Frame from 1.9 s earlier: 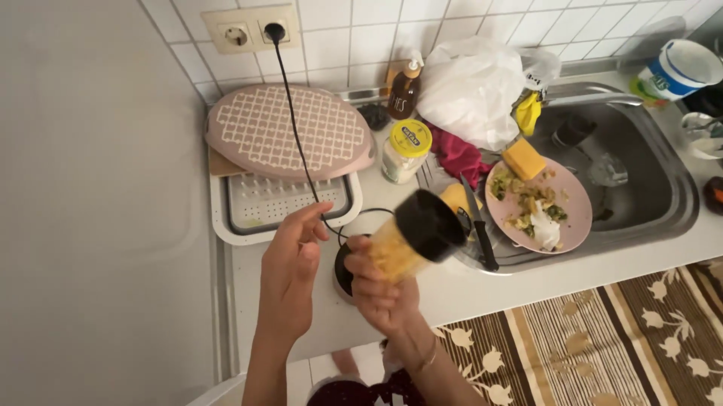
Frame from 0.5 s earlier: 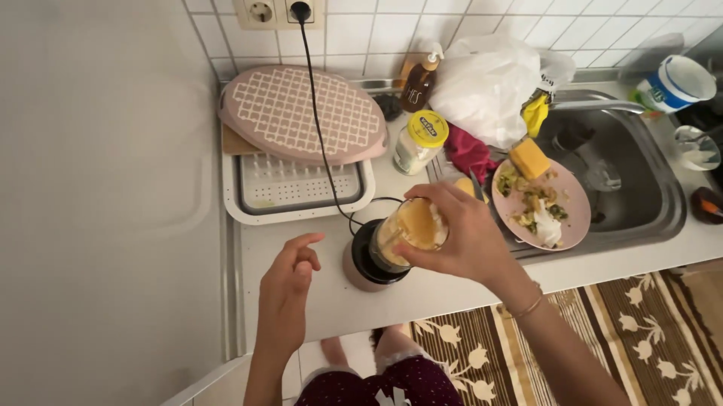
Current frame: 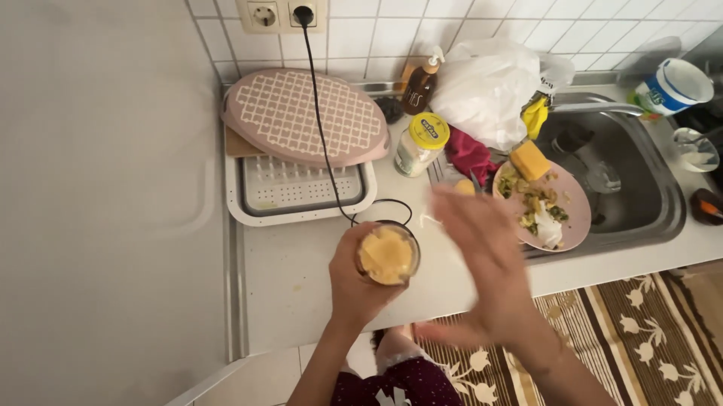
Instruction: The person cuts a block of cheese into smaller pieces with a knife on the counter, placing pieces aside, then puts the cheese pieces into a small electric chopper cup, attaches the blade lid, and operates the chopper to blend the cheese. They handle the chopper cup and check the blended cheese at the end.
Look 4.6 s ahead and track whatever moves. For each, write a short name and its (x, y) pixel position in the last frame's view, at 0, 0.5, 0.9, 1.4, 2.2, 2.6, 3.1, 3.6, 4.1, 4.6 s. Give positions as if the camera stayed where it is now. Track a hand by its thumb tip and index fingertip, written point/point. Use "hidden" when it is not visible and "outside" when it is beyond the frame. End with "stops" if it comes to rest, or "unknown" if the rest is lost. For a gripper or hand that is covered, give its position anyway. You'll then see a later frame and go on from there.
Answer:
clear chopper cup with black blade lid and cheese inside: (386, 255) (384, 247) (406, 248) (397, 240) (387, 254) (385, 258) (392, 252) (387, 250) stops
left hand: (414, 272)/(380, 227) (418, 272)/(383, 225) (419, 267)/(388, 213) (384, 294)/(348, 229) (407, 287)/(356, 220) (406, 298)/(359, 222) (411, 199)/(413, 165) (433, 203)/(426, 197) (427, 204)/(419, 205) (427, 205)/(419, 208)
right hand: (411, 324)/(444, 207) (386, 326)/(389, 226) (391, 275)/(402, 200) (392, 253)/(396, 203) (388, 271)/(379, 254) (375, 283)/(365, 239) (400, 299)/(414, 235) (398, 288)/(392, 228) stops

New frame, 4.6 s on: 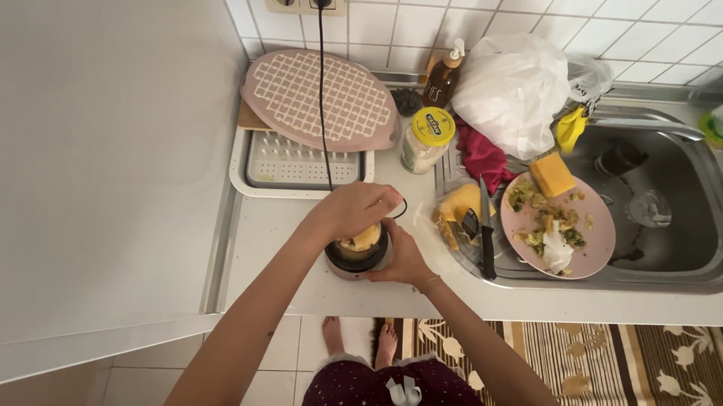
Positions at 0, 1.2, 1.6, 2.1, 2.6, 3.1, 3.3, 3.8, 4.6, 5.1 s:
clear chopper cup with black blade lid and cheese inside: (358, 239) (357, 238) (357, 238) (358, 239) (357, 239) (357, 239) (356, 239) (354, 234) (352, 229) (390, 221)
left hand: (395, 198)/(394, 202) (390, 193)/(393, 195) (391, 193)/(393, 197) (391, 193)/(394, 197) (391, 193)/(394, 197) (391, 193)/(395, 197) (391, 193)/(394, 197) (347, 170)/(363, 159) (372, 264)/(325, 214) (366, 280)/(311, 214)
right hand: (366, 276)/(375, 220) (361, 276)/(373, 220) (361, 276)/(373, 220) (361, 276)/(372, 222) (360, 276)/(372, 221) (361, 276)/(373, 222) (360, 277)/(372, 222) (367, 275)/(390, 206) (337, 255)/(337, 212) (419, 209)/(405, 191)

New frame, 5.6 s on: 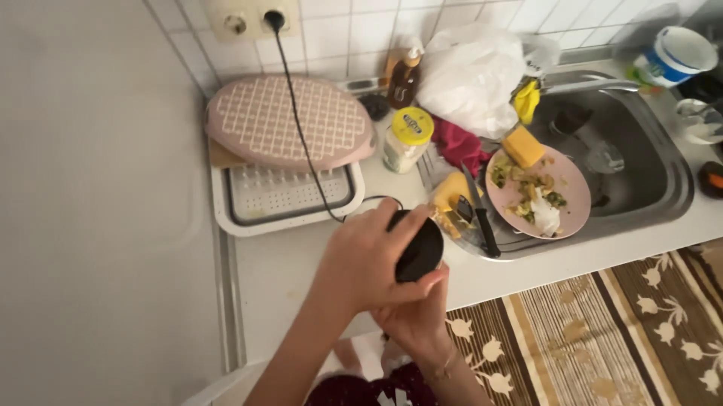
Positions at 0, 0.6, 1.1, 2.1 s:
clear chopper cup with black blade lid and cheese inside: (413, 255) (412, 223) (412, 172) (324, 234)
left hand: (442, 280)/(425, 208) (457, 236)/(396, 194) (381, 189)/(372, 139) (304, 244)/(340, 215)
right hand: (438, 244)/(387, 231) (427, 222)/(368, 224) (428, 185)/(390, 182) (611, 203)/(522, 203)

